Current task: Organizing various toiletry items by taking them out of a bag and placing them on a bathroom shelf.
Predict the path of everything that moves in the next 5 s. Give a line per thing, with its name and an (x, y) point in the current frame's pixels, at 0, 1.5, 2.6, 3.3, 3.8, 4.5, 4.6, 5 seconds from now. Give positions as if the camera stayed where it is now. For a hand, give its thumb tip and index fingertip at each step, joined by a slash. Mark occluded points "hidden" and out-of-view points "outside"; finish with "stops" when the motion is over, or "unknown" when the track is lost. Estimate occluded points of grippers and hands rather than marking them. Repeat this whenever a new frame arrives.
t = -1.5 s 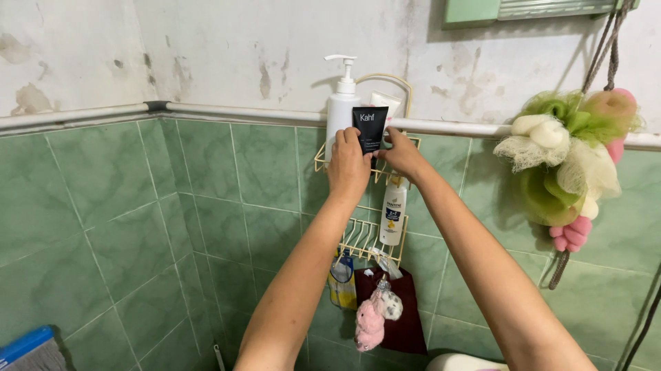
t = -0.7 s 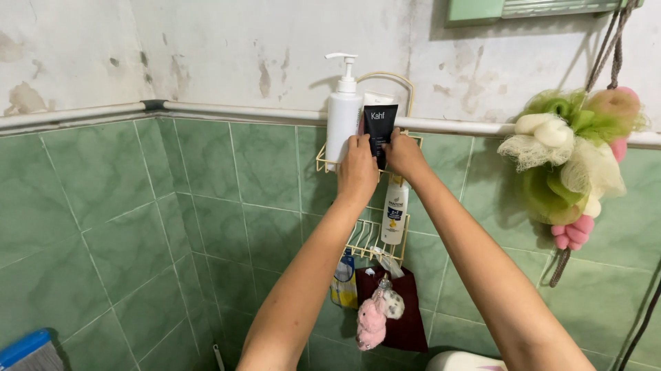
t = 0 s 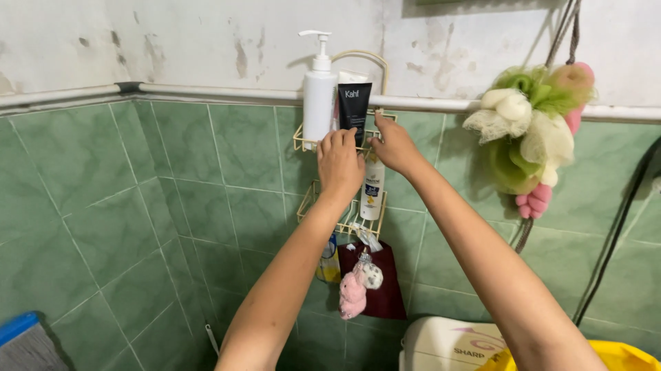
orange bottle: hidden outside outside outside outside (569, 336) (556, 323) (488, 273)
left hand: (358, 156)/(354, 130) outside/(577, 370) outside outside outside/(559, 364) (545, 351)/(539, 325) (532, 337)/(525, 311) (471, 287)/(466, 265)
right hand: (370, 138)/(376, 114) outside/(564, 350) outside outside outside/(633, 354) (561, 345)/(562, 308) (546, 335)/(545, 298) (477, 281)/(481, 254)

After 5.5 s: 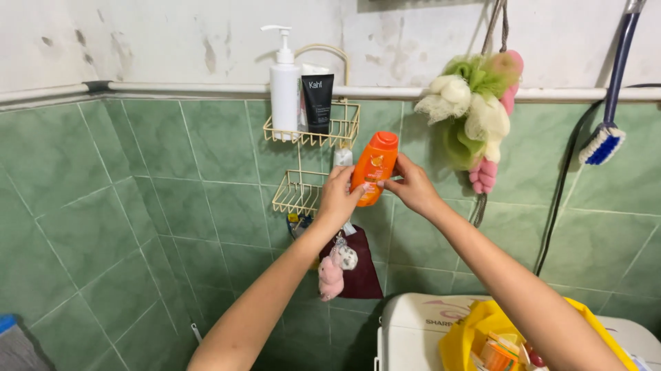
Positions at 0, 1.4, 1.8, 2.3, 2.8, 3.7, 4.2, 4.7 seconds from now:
orange bottle: (374, 168) (343, 82) (344, 90) (344, 105) (346, 105) (345, 105) (335, 88) (333, 115)
left hand: (366, 186)/(359, 168) (342, 95)/(335, 58) (341, 100)/(340, 63) (350, 117)/(340, 74) (345, 108)/(347, 77) (351, 125)/(348, 79) (349, 134)/(347, 94) (371, 159)/(370, 124)
right hand: (379, 182)/(383, 161) (356, 95)/(358, 74) (357, 101)/(357, 83) (358, 106)/(355, 92) (363, 97)/(358, 94) (355, 99)/(360, 77) (358, 112)/(368, 84) (381, 142)/(388, 118)

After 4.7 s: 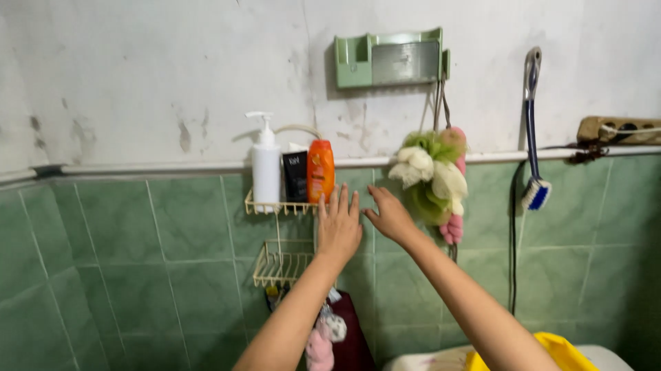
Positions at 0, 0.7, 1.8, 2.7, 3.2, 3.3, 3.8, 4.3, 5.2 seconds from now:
small white bottle: hidden hidden hidden outside outside (493, 362) (435, 320) (362, 277) (311, 168)
left hand: (359, 228)/(356, 194) (454, 330)/(447, 292) outside outside outside/(494, 364) outside/(481, 356) (443, 335)/(425, 318) (369, 292)/(354, 275) (312, 182)/(303, 165)
right hand: (366, 210)/(368, 186) (455, 310)/(443, 282) outside outside outside/(501, 339) (499, 364)/(492, 339) (437, 326)/(431, 303) (362, 280)/(360, 260) (314, 172)/(310, 152)

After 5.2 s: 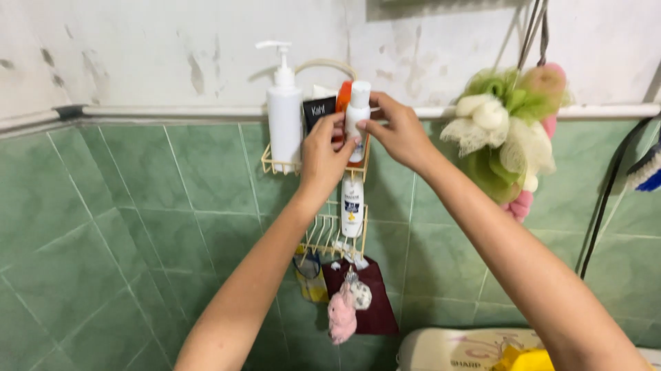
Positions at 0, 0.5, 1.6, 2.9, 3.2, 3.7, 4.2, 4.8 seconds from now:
small white bottle: (357, 120) (354, 123) (354, 123) (350, 123) (344, 132) stops
left hand: (357, 138)/(347, 115) (354, 136)/(347, 111) (351, 139)/(347, 106) (370, 165)/(361, 126) (405, 195)/(403, 158) (530, 309)/(522, 260) outside/(555, 352) outside
right hand: (361, 124)/(357, 97) (356, 122)/(352, 99) (354, 131)/(362, 93) (367, 151)/(382, 108) (398, 180)/(404, 141) (516, 283)/(514, 239) outside/(537, 328) outside

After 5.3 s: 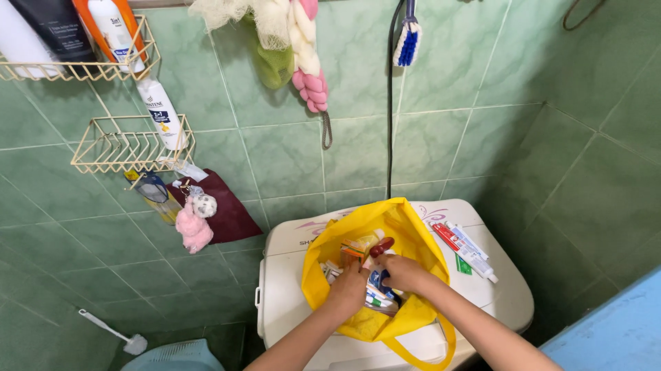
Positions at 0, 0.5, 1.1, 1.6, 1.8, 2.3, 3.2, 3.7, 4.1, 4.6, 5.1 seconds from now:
white and yellow Garnier tube: (367, 241) (367, 241) (363, 244) (367, 245) (352, 234) (280, 205) (138, 69) (95, 4) (101, 14) (122, 31) (118, 36)
left hand: (359, 284)/(367, 273) (356, 275)/(365, 272) (372, 270)/(373, 261) (370, 250)/(368, 239) (354, 237)/(348, 227) (277, 206)/(272, 199) (130, 69)/(123, 56) outside (83, 1)/outside (100, 13)/outside outside
right hand: (386, 283)/(378, 266) (400, 297)/(392, 271) (392, 257)/(390, 252) (373, 238)/(366, 226) (357, 228)/(353, 213) (283, 207)/(283, 198) (130, 72)/(136, 62) (92, 0)/outside (107, 4)/outside (123, 3)/outside (118, 0)/outside

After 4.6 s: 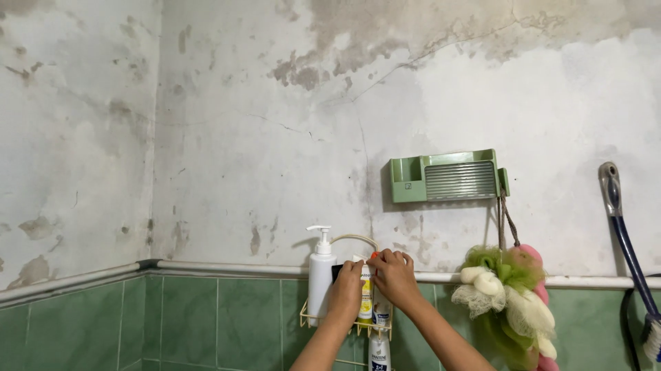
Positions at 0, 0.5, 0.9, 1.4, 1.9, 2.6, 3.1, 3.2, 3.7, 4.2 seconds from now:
white and yellow Garnier tube: (366, 294) (367, 298) (367, 300) (370, 309) (360, 294) stops
left hand: (358, 282)/(361, 260) (360, 276)/(361, 255) (364, 278)/(361, 257) (370, 280)/(371, 259) (416, 318)/(416, 298) outside outside outside outside outside
right hand: (376, 277)/(368, 262) (377, 276)/(367, 262) (379, 274)/(368, 259) (385, 277)/(377, 253) (432, 309)/(422, 289) outside outside outside outside outside

